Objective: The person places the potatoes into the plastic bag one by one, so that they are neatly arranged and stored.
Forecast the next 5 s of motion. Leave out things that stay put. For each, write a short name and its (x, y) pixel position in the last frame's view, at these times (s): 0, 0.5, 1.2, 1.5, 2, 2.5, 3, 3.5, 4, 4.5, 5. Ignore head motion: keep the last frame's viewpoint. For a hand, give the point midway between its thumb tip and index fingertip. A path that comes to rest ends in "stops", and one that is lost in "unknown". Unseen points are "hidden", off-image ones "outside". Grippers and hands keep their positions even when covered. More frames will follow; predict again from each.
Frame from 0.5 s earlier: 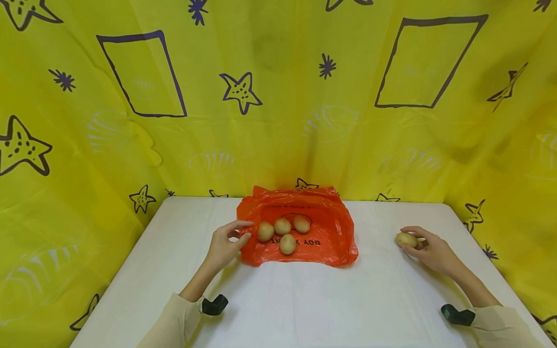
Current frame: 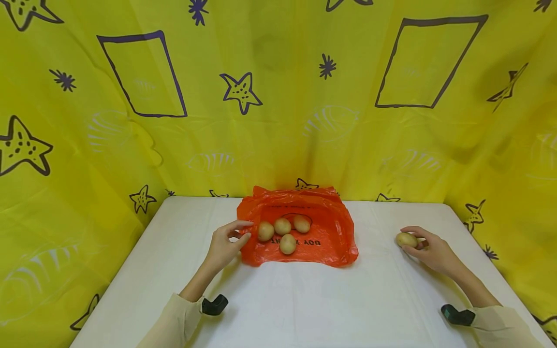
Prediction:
small yellow-brown potato: (406, 240) (406, 240) (406, 239) (405, 236) (401, 237) (397, 238) (387, 240) (374, 241) (358, 242) (340, 242) (323, 240)
right hand: (407, 241) (406, 241) (406, 240) (406, 238) (402, 239) (398, 241) (388, 243) (375, 245) (358, 245) (340, 246) (324, 243)

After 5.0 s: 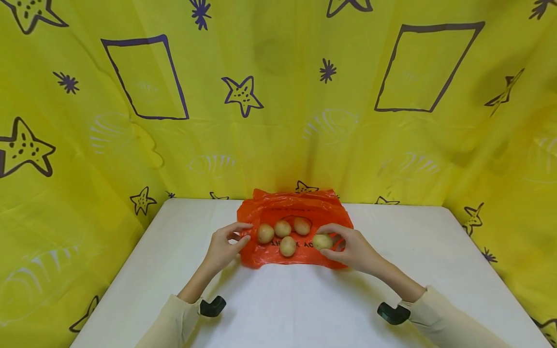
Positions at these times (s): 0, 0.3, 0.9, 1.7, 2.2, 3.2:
small yellow-brown potato: (323, 242) (315, 241) (307, 242) stops
right hand: (324, 245) (316, 244) (307, 243) stops

